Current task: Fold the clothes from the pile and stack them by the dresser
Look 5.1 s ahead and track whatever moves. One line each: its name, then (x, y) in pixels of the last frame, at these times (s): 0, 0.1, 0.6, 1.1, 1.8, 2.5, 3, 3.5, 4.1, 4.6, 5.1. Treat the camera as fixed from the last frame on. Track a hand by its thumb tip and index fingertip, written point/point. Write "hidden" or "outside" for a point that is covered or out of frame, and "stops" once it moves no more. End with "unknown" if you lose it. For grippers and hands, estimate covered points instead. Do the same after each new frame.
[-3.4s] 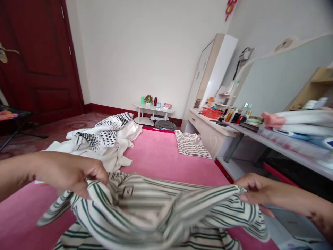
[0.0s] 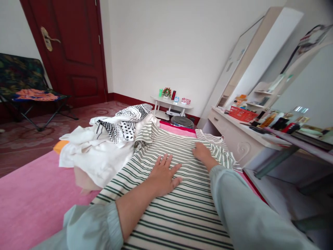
green and white striped T-shirt: (174, 186) (175, 190) (165, 191) (166, 187) (172, 197) (171, 212) (177, 241) (184, 197) (183, 184) (177, 180) (179, 180)
left hand: (184, 178)/(182, 164) (182, 176)/(181, 163) (159, 158)/(156, 145) (140, 130)/(138, 122) (172, 111)/(168, 107) outside/(66, 242) outside outside (175, 178)/(173, 163) stops
right hand: (194, 149)/(195, 145) (186, 153)/(186, 146) (177, 165)/(177, 157) (178, 165)/(177, 158) (181, 165)/(180, 158) (175, 158)/(177, 151) unknown

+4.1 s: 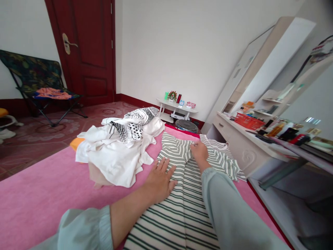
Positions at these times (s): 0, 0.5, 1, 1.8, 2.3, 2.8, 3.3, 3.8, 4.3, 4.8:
green and white striped T-shirt: (185, 187) (180, 183) (181, 183) (187, 188) (188, 193) (190, 195) (191, 195) (185, 212) (184, 222) (179, 220)
left hand: (178, 181)/(176, 166) (178, 180)/(176, 166) (178, 180)/(175, 165) (179, 183)/(179, 169) (182, 189)/(182, 173) unknown
right hand: (193, 147)/(193, 146) (171, 137)/(175, 130) (170, 136)/(171, 134) (195, 148)/(195, 145) (198, 166)/(195, 165) (230, 168)/(234, 168) (217, 147)/(219, 144) outside/(244, 239) outside outside

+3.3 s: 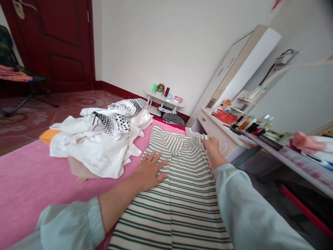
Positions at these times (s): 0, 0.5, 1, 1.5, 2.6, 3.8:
green and white striped T-shirt: (176, 181) (170, 195) (170, 202) (166, 200) (164, 174) (159, 213)
left hand: (168, 174)/(169, 161) (163, 169)/(166, 154) (169, 158)/(172, 154) (169, 138)/(169, 138) (166, 149)/(167, 154) (147, 194)/(158, 185)
right hand: (200, 139)/(202, 136) (219, 227)/(215, 207) outside outside (166, 134)/(164, 133) outside

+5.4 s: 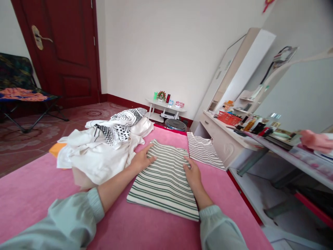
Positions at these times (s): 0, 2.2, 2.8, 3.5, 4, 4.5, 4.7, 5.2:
green and white striped T-shirt: (165, 179) (154, 179) (174, 181) (178, 183) (188, 177) (204, 179) (214, 144) (203, 146)
right hand: (185, 165)/(185, 157) (161, 139)/(161, 139) (198, 169)/(197, 169) (194, 179)/(193, 168) (190, 178)/(188, 173) (209, 165)/(202, 156) (218, 135)/(212, 130) (204, 148)/(207, 147)

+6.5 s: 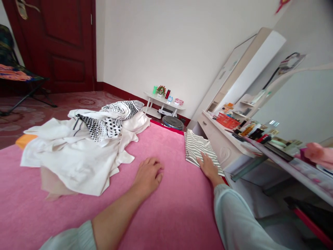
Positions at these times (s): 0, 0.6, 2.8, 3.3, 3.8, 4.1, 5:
black and white cartoon print shirt: (108, 124) (108, 124) (180, 187) (189, 204) (175, 199) (178, 200) (147, 168)
plain white garment: (81, 159) (81, 159) (121, 152) (103, 144) (83, 135) (75, 146) (45, 142)
left hand: (162, 173)/(165, 169) (157, 168)/(162, 166) (125, 165)/(131, 149) unknown
right hand: (199, 157)/(203, 151) (160, 170)/(163, 161) (229, 162)/(229, 156) (223, 160)/(231, 151) (176, 172)/(183, 155) (198, 175)/(198, 162) (179, 178)/(187, 157)

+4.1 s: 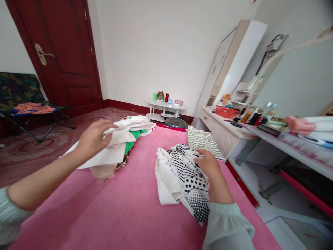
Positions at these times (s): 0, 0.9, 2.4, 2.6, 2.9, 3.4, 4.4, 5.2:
black and white cartoon print shirt: (183, 177) (157, 160) (144, 193) (144, 192) (144, 194) (160, 182) (170, 163) hidden
plain white garment: (112, 144) (99, 143) stops
left hand: (115, 136)/(120, 130) (123, 151)/(127, 147) (101, 179)/(103, 163) (108, 186)/(110, 167) (103, 193)/(118, 175) (128, 139)/(131, 132) (144, 198)/(150, 203) unknown
right hand: (196, 158)/(196, 149) (182, 163)/(187, 147) (179, 153)/(183, 142) (168, 165)/(174, 152) (201, 140)/(201, 139) unknown

